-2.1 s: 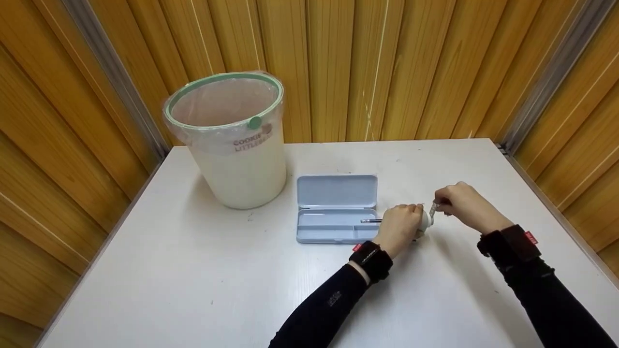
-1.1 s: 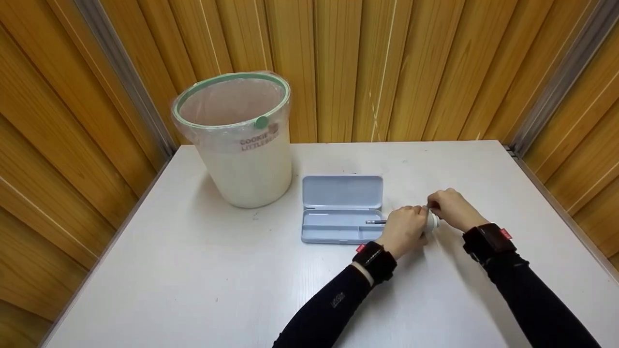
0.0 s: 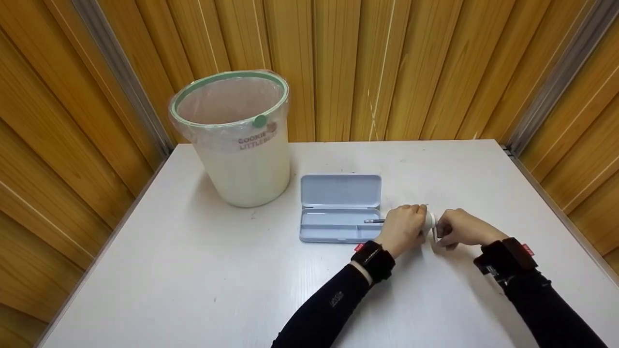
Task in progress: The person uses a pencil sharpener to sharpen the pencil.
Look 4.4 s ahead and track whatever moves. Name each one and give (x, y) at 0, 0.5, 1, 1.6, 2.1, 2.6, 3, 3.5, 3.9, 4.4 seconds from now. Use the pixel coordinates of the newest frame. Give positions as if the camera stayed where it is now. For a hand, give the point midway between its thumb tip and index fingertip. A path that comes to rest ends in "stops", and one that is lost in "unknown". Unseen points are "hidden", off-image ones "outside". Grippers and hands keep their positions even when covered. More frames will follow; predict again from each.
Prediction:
right hand: (444, 248) (451, 232) (447, 216) (441, 208) (437, 211) (437, 231) (437, 242) (446, 249) (452, 241) (451, 225)

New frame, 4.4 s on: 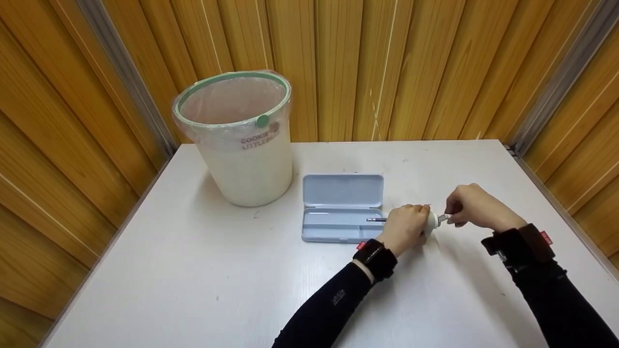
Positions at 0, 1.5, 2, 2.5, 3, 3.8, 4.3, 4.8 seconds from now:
right hand: (454, 225) (439, 229) (440, 241) (450, 248) (453, 229) (441, 207) (438, 227) (440, 239)

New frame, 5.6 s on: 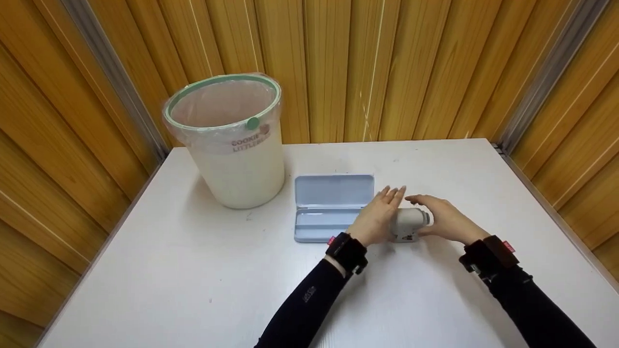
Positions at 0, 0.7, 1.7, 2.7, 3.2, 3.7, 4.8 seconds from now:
dark pencil: (377, 218) (385, 217) (349, 215) (332, 206) (329, 217) (328, 222) (318, 224)
left hand: (406, 217) (390, 223) (351, 220) (337, 214) (335, 220) (335, 220) (308, 238)
right hand: (417, 220) (405, 221) (405, 221) (404, 222) (405, 222) (399, 222) (365, 233)

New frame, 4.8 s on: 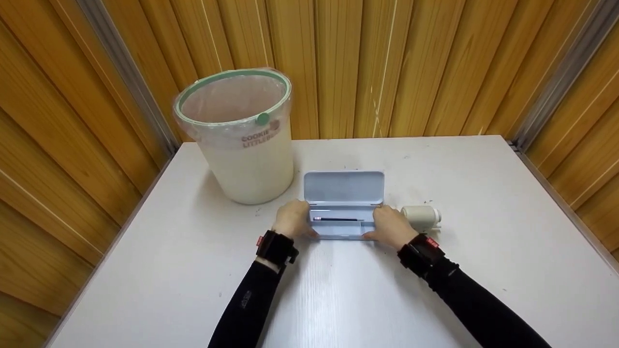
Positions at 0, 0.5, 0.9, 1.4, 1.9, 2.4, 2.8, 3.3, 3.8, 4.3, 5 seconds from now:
white hand-crank pencil sharpener: (419, 219) (419, 219) (419, 219) (419, 219) (419, 219) (414, 223) (413, 223) (403, 211) (393, 214) (389, 212) (391, 220)
light blue pencil case: (343, 206) (340, 207) (324, 214) stops
left hand: (317, 235) (313, 236) (298, 239) (304, 235) (343, 212) (351, 213) (351, 213) (367, 213) (389, 220) (388, 222) (388, 226)
right hand: (375, 230) (372, 235) (360, 244) (374, 223) (410, 210) (414, 219) (414, 221) (410, 207) (403, 208) (399, 203) (393, 223)

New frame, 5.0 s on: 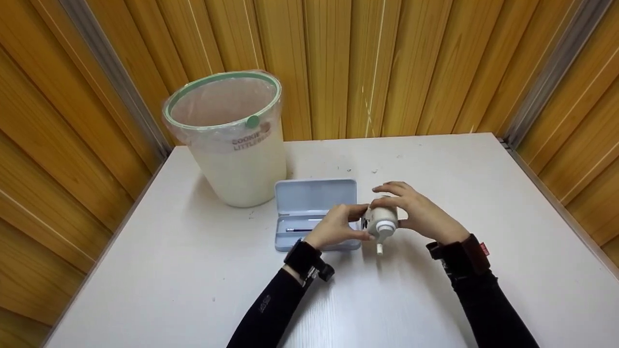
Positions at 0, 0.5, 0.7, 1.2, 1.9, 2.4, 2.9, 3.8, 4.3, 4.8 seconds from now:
white hand-crank pencil sharpener: (382, 220) (383, 216) (383, 215) (380, 213) (373, 207) (375, 208) (377, 208) (379, 212) (382, 216) hidden
clear shavings drawer: hidden hidden hidden hidden hidden hidden (393, 212) (416, 198) (410, 173) hidden
left hand: (380, 226) (369, 216) (377, 217) (379, 219) (372, 212) (373, 213) (374, 213) (375, 218) (379, 222) unknown
right hand: (385, 223) (389, 217) (389, 215) (385, 213) (386, 214) (388, 215) (393, 216) (428, 203) (424, 179) unknown

